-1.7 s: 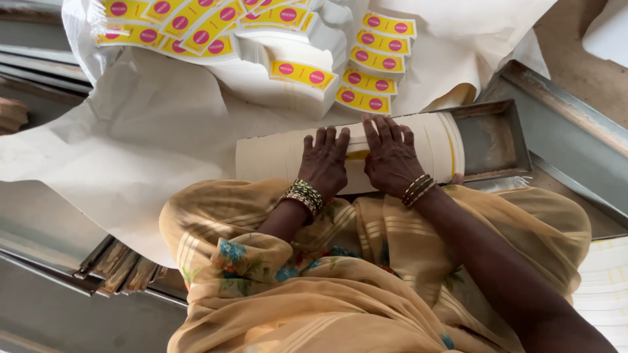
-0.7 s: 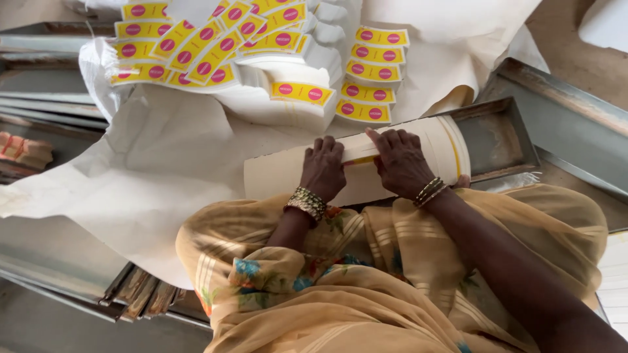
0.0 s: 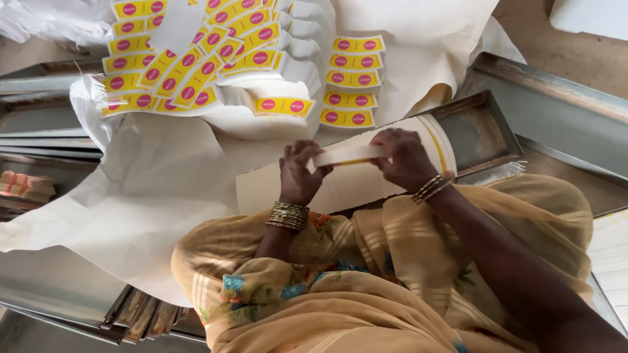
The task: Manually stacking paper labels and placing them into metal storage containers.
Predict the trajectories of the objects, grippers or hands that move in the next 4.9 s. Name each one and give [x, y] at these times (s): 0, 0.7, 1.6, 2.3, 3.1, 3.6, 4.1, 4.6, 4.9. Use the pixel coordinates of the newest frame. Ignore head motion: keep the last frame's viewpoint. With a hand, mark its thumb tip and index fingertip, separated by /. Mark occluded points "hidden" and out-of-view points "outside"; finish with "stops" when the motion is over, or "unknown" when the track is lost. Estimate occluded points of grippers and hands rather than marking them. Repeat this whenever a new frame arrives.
stack of yellow-and-white paper labels: [350, 155] [390, 126] [445, 127] [440, 148] [433, 143] [431, 145] [425, 142] stops
left hand: [332, 168]/[322, 153] [389, 139]/[379, 100] [440, 145]/[440, 144] [435, 139]/[424, 109] [436, 136]/[416, 105] [433, 144]/[414, 112] [352, 108]/[343, 92] [330, 42]/[315, 28] [330, 41]/[313, 31]
right hand: [374, 161]/[376, 145] [409, 137]/[422, 117] [453, 130]/[460, 130] [436, 147]/[446, 157] [439, 163]/[443, 157] [439, 167]/[451, 161] [399, 91]/[405, 83] [348, 92]/[337, 67] [345, 90]/[333, 70]

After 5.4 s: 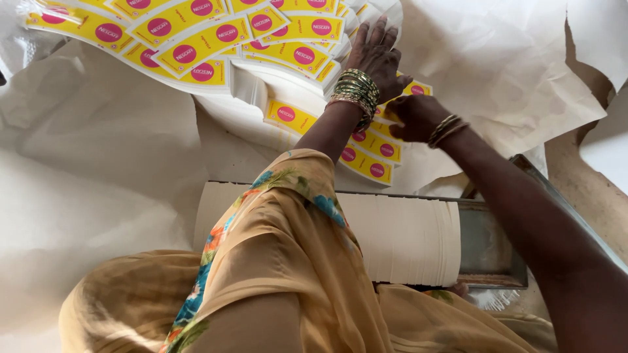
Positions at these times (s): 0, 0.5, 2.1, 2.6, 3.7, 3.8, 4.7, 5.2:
stack of yellow-and-white paper labels: [404, 106] [392, 106] [496, 253] [453, 338] [446, 304] [425, 303] outside outside
left hand: [411, 80]/[391, 56] [411, 80]/[391, 59] [380, 160]/[405, 170] [431, 306]/[419, 266] [404, 260]/[404, 235] [401, 272]/[388, 241] [419, 295]/[423, 276] [370, 294]/[386, 278]
right hand: [393, 132]/[388, 114] [394, 104]/[389, 99] [514, 250]/[509, 219] [432, 320]/[454, 296] [456, 295]/[456, 273] [417, 289]/[424, 272] [470, 321]/[478, 290] [526, 312]/[514, 271]

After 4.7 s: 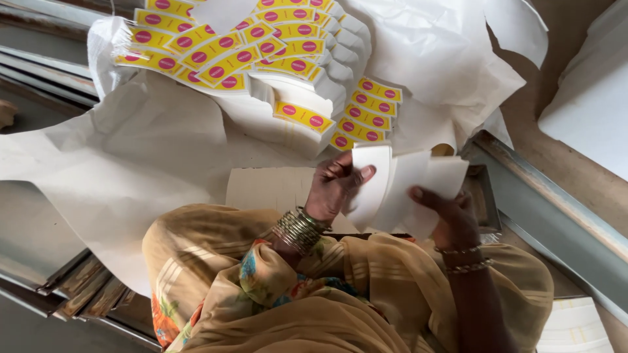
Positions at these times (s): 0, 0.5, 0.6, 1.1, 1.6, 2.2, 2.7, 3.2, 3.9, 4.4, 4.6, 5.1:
stack of yellow-and-white paper labels: [402, 190] [454, 185] [456, 187] [374, 183] [385, 186] [389, 185] [367, 178] [368, 172] [364, 180] [366, 177] [364, 176] [360, 179]
left hand: [372, 173]/[376, 164] [337, 165]/[347, 158] [334, 153]/[338, 148] [357, 165]/[361, 156] [369, 164]/[373, 156] [343, 157]/[347, 149] [355, 160]/[373, 153] [361, 155]/[347, 131] [351, 208]/[348, 160] [350, 195]/[341, 167] [354, 192]/[343, 165] [348, 197]/[340, 166]
right hand: [415, 195]/[421, 179] [456, 188]/[450, 170] [458, 182]/[452, 165] [373, 181]/[379, 170] [405, 167]/[406, 162] [420, 166]/[421, 169] [374, 170]/[392, 141] [364, 194]/[378, 165] [358, 212]/[378, 157] [373, 198]/[388, 157] [372, 191]/[398, 155] [365, 203]/[380, 152]

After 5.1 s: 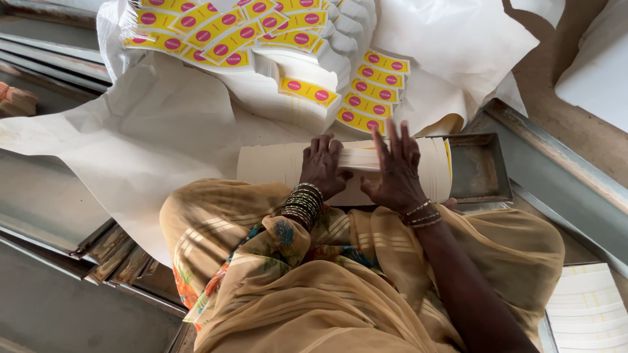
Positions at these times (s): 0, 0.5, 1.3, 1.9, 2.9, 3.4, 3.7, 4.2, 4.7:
stack of yellow-and-white paper labels: [359, 158] [364, 158] [359, 158] [360, 152] [370, 156] [416, 147] [550, 129] [585, 144] [488, 160]
left hand: [348, 177]/[339, 146] [344, 170]/[341, 146] [350, 178]/[348, 140] [362, 164]/[350, 132] [360, 180]/[357, 150] [380, 171]/[381, 152] [470, 170]/[467, 133] [458, 176]/[452, 175] [449, 175]/[452, 165]
right hand: [365, 181]/[377, 128] [370, 176]/[378, 131] [353, 179]/[372, 128] [359, 174]/[372, 142] [371, 169]/[385, 117] [399, 148]/[392, 155] [529, 133]/[530, 135] [544, 145]/[564, 156] [447, 155]/[465, 159]

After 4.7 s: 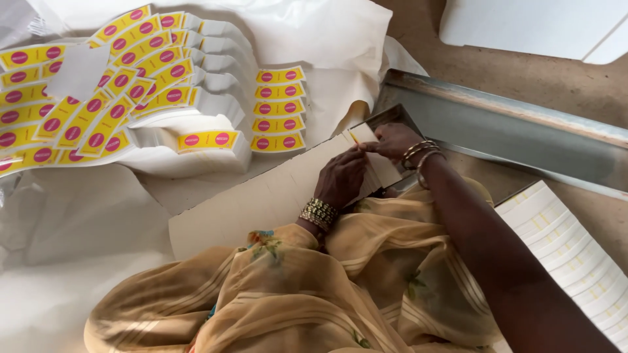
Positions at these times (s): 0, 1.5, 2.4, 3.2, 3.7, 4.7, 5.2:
stack of yellow-and-white paper labels: [376, 155] [363, 162] [349, 176] [349, 176] hidden hidden hidden
stack of yellow-and-white paper labels: hidden hidden hidden [222, 150] [215, 128] [205, 132] [208, 135]
left hand: [363, 171]/[363, 160] [354, 198]/[332, 164] [350, 327]/[338, 284] [277, 251]/[273, 218] [196, 72]/[171, 59] [209, 87]/[180, 69] [207, 90]/[181, 72]
right hand: [358, 150]/[379, 144] [364, 161]/[369, 154] [367, 150]/[389, 151] [363, 153]/[381, 154] [272, 154]/[259, 127] [254, 143]/[255, 144] [266, 148]/[253, 140]

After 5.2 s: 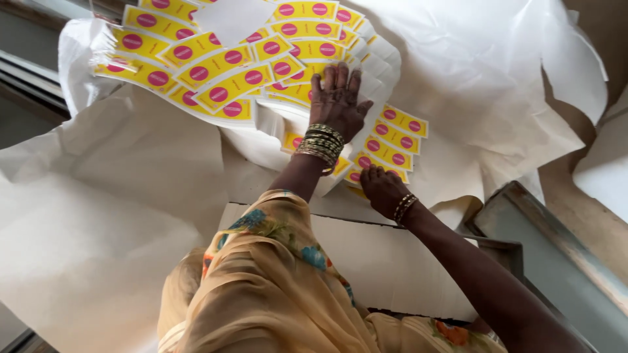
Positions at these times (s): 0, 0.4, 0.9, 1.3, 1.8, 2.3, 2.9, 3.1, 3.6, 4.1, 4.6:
stack of yellow-and-white paper labels: [378, 172] [375, 174] [376, 171] [381, 177] [382, 174] [529, 210] outside outside outside outside outside
left hand: [370, 103]/[356, 68] [368, 103]/[353, 69] [370, 102]/[355, 69] [371, 105]/[356, 70] [369, 105]/[355, 70] [372, 106]/[362, 68] [422, 277]/[406, 272] [364, 264]/[365, 247] [430, 321]/[430, 308] outside/[453, 332] [447, 345]/[448, 322]
right hand: [377, 186]/[369, 171] [374, 173]/[369, 172] [377, 175]/[374, 165] [379, 185]/[376, 172] [379, 175]/[379, 164] [515, 187]/[516, 162] [488, 325]/[489, 313] outside [482, 352]/[470, 310] outside [503, 352]/[485, 319]

